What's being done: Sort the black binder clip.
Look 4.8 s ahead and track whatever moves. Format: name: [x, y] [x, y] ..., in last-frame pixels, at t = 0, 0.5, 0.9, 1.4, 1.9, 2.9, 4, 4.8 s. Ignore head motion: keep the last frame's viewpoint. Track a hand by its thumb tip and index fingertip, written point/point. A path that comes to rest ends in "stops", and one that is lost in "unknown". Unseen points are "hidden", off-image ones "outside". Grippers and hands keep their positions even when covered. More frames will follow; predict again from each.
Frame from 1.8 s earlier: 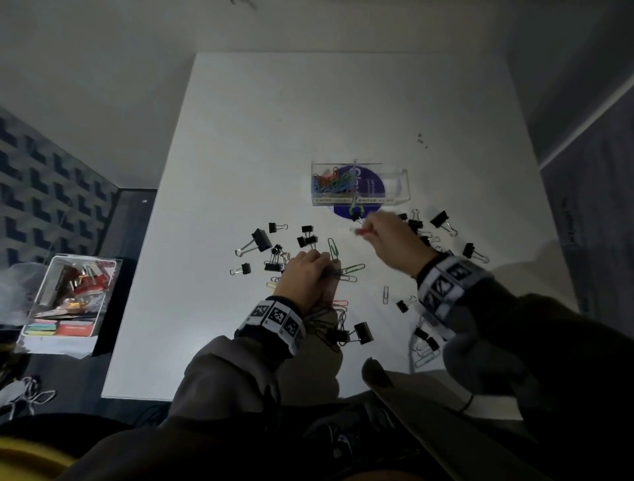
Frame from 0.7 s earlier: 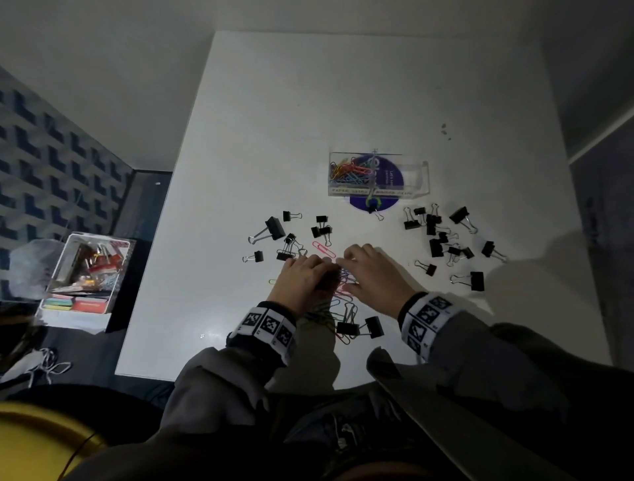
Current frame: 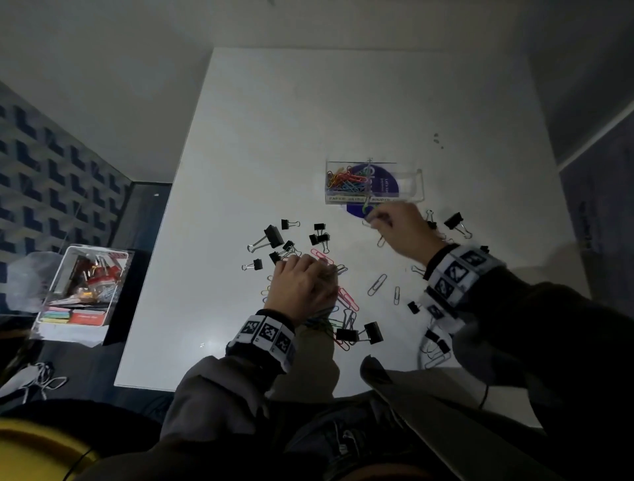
bunch of colored paper clips: [368, 222] [342, 169] hidden hidden hidden hidden hidden hidden
bunch of colored paper clips: hidden hidden hidden hidden hidden hidden [329, 293] [348, 177]
bunch of colored paper clips: hidden hidden hidden hidden hidden hidden [307, 288] [331, 224]
left hand: [335, 288]/[325, 275] [331, 272]/[334, 264] [342, 273]/[349, 264] [341, 155]/[350, 151] [331, 185]/[346, 181] [326, 278]/[324, 264] [300, 290]/[296, 285] [325, 227]/[328, 226]
right hand: [374, 219]/[367, 220] [351, 164]/[343, 165] [405, 254]/[394, 253] [403, 319]/[384, 303] [401, 297]/[397, 300] [356, 268]/[355, 271] [337, 296]/[342, 294] [368, 175]/[351, 165]

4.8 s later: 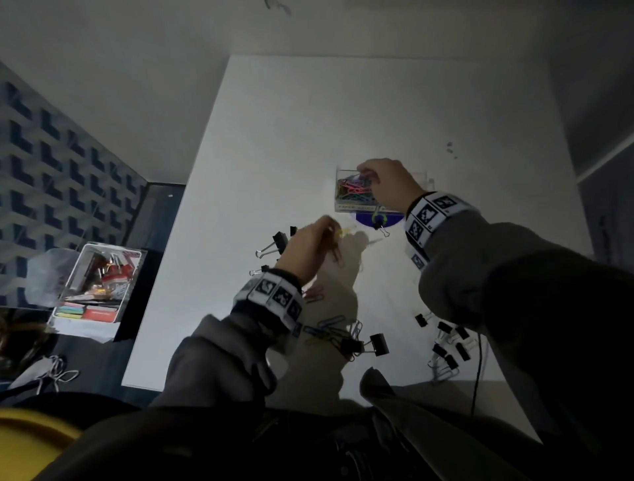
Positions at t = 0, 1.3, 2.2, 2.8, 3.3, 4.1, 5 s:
large black binder clip: [378, 344] [382, 335] [436, 293] [436, 303] stops
left hand: [332, 235]/[336, 235] [326, 303]/[328, 299] [319, 346]/[327, 325] [323, 339]/[322, 328] [326, 343]/[325, 335] [332, 335]/[341, 326] [328, 325]/[333, 319]
right hand: [378, 184]/[361, 173] [375, 344]/[375, 332] [407, 326]/[395, 314] [342, 355]/[351, 333] [344, 378]/[351, 357] [382, 213]/[372, 210] [450, 373]/[434, 367]

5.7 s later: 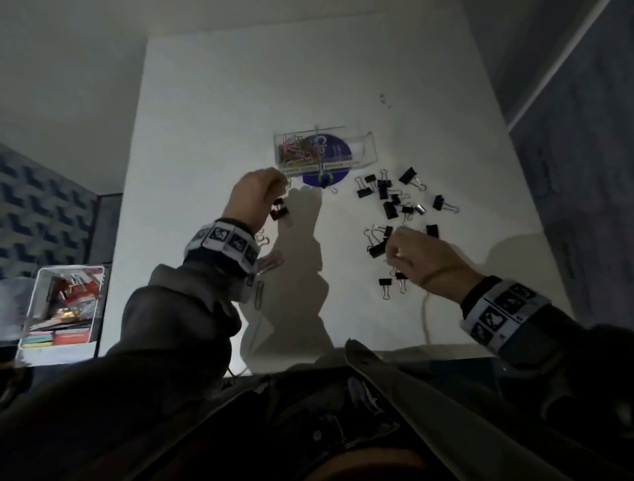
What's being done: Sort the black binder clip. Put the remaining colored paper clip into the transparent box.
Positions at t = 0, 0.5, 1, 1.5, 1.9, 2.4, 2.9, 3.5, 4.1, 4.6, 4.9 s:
black binder clip: hidden hidden hidden [242, 285] [246, 294] [218, 285] stops
bunch of black binder clips: [245, 240] [245, 240] [245, 240] [245, 240] [245, 240] [245, 240] [245, 240] [245, 240] [245, 240] [247, 240] [260, 231]
bunch of colored paper clips: [286, 183] [292, 138] hidden hidden hidden hidden hidden hidden hidden hidden hidden
bunch of colored paper clips: hidden hidden hidden [237, 264] [272, 268] [288, 270] [304, 272] [303, 275] [294, 143] [286, 148] hidden
left hand: [282, 188]/[284, 184] [299, 149]/[295, 136] [236, 253]/[245, 248] [249, 294]/[238, 284] [259, 303]/[240, 298] [225, 287]/[220, 285] [262, 303]/[260, 299] [284, 284]/[279, 278] [278, 277]/[281, 272] [278, 279]/[279, 274] [274, 277]/[277, 275]
right hand: [389, 259]/[393, 262] [323, 154]/[324, 153] [317, 128]/[299, 127] [264, 269]/[241, 270] [305, 271]/[277, 270] [260, 268]/[236, 255] [324, 269]/[321, 244] [315, 278]/[313, 272] [301, 143]/[300, 142] [244, 228]/[241, 217] [259, 245]/[253, 231]

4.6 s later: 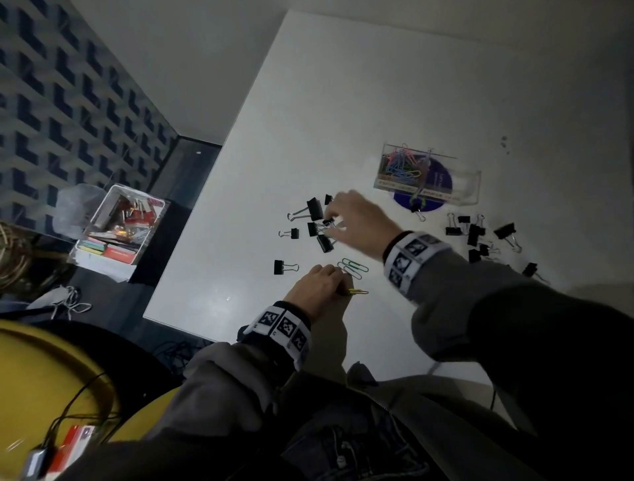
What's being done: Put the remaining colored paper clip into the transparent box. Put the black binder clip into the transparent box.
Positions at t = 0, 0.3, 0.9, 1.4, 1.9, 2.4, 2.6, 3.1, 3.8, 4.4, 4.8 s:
bunch of black binder clips: [322, 236] [334, 231] [339, 219] [378, 213] [378, 213] [378, 213] [378, 213] hidden hidden [373, 214] [365, 225]
yellow paper clip: [357, 292] [356, 291] [337, 286] [317, 203] [396, 156] [415, 168] [415, 168] hidden hidden hidden hidden
green paper clips: [354, 268] [354, 268] [354, 268] [354, 268] [368, 285] [380, 289] [380, 290] [403, 269] [433, 156] [410, 164] hidden
left hand: [339, 285]/[341, 280] [337, 282]/[338, 280] [323, 283]/[322, 285] [311, 212]/[313, 210] [388, 158]/[388, 154] [408, 159]/[410, 148] [409, 140]/[412, 142] [419, 172]/[412, 145] [401, 153]/[415, 128] [368, 219]/[367, 210] [375, 226]/[362, 225]
right hand: [329, 226]/[329, 214] [333, 245]/[331, 230] [335, 232]/[339, 227] [370, 234]/[361, 230] [380, 286]/[374, 282] [400, 294]/[386, 282] [399, 296]/[383, 282] [404, 272]/[400, 270] [434, 155]/[436, 154] [427, 176]/[414, 175] [386, 238]/[379, 215]

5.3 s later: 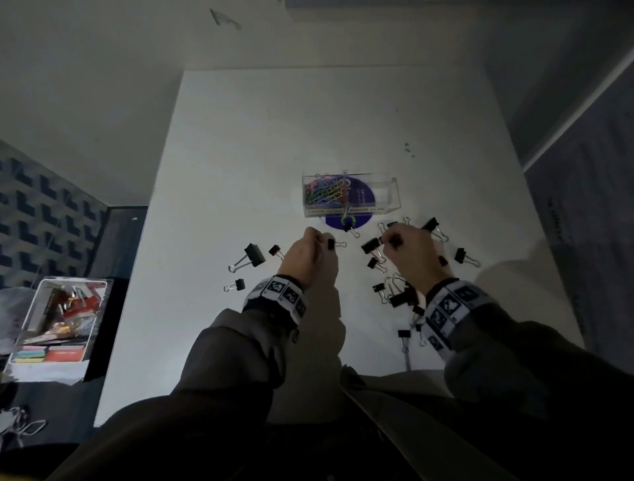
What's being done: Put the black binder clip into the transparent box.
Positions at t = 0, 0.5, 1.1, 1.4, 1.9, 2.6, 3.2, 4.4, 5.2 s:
black binder clip: [462, 256] [462, 256] [462, 256] [462, 256] [462, 256] [462, 256] [462, 256] hidden [433, 259]
large black binder clip: [453, 287] [453, 287] [453, 287] [453, 287] [453, 287] [453, 287] [453, 287] hidden [416, 285]
small black binder clip: [349, 227] hidden hidden hidden [350, 228] [349, 222] [365, 201] hidden hidden
black binder clip: hidden hidden [397, 245] [395, 242] [419, 210] hidden hidden hidden hidden
left hand: [321, 245]/[318, 245] [368, 251]/[374, 234] [370, 191]/[362, 173] [362, 203]/[360, 198] [342, 241]/[342, 232] [350, 235]/[350, 229] [365, 209]/[363, 203] [357, 278]/[361, 271] [383, 294]/[376, 285]
right hand: [387, 243]/[381, 242] [400, 176]/[389, 171] [405, 250]/[397, 235] [410, 277]/[404, 260] [413, 215]/[414, 206] [394, 223]/[389, 215] [400, 290]/[392, 277] [383, 174]/[376, 170] [428, 278]/[422, 267]

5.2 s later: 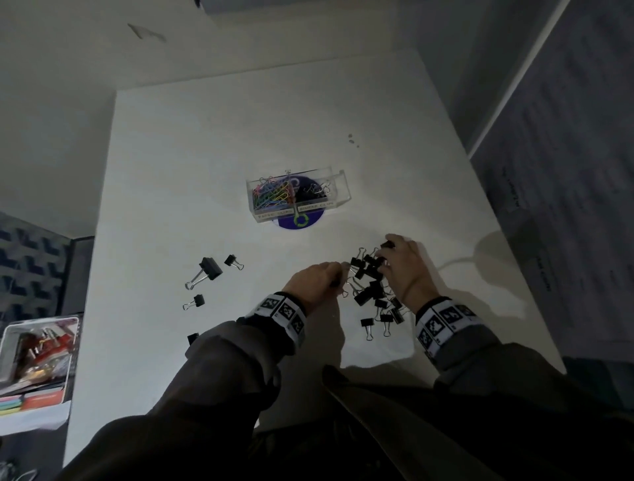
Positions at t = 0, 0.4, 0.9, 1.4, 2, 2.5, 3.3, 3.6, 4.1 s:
large black binder clip: [364, 296] [364, 296] [364, 296] [364, 296] [364, 296] [364, 296] [351, 300] [346, 303] [299, 231]
black binder clip: [387, 245] [371, 247] [347, 197] hidden hidden hidden hidden hidden hidden
large black binder clip: [373, 273] [356, 274] [356, 274] [356, 274] hidden hidden hidden hidden hidden
bunch of black binder clips: hidden [354, 258] [354, 258] [354, 258] [363, 266] [338, 261] hidden hidden hidden
left hand: [341, 287]/[335, 279] [318, 259]/[313, 254] [302, 201]/[312, 186] [306, 270]/[318, 271] [360, 279]/[361, 268] [333, 250]/[332, 250] [366, 308]/[354, 287] [352, 304]/[349, 285] [306, 232]/[300, 229]
right hand: [384, 264]/[378, 254] [368, 253]/[368, 249] [347, 201]/[349, 198] [349, 182]/[338, 175] [398, 287]/[389, 268] [438, 276]/[426, 279] [337, 186]/[341, 184] [313, 171]/[314, 170] [321, 280]/[321, 255]

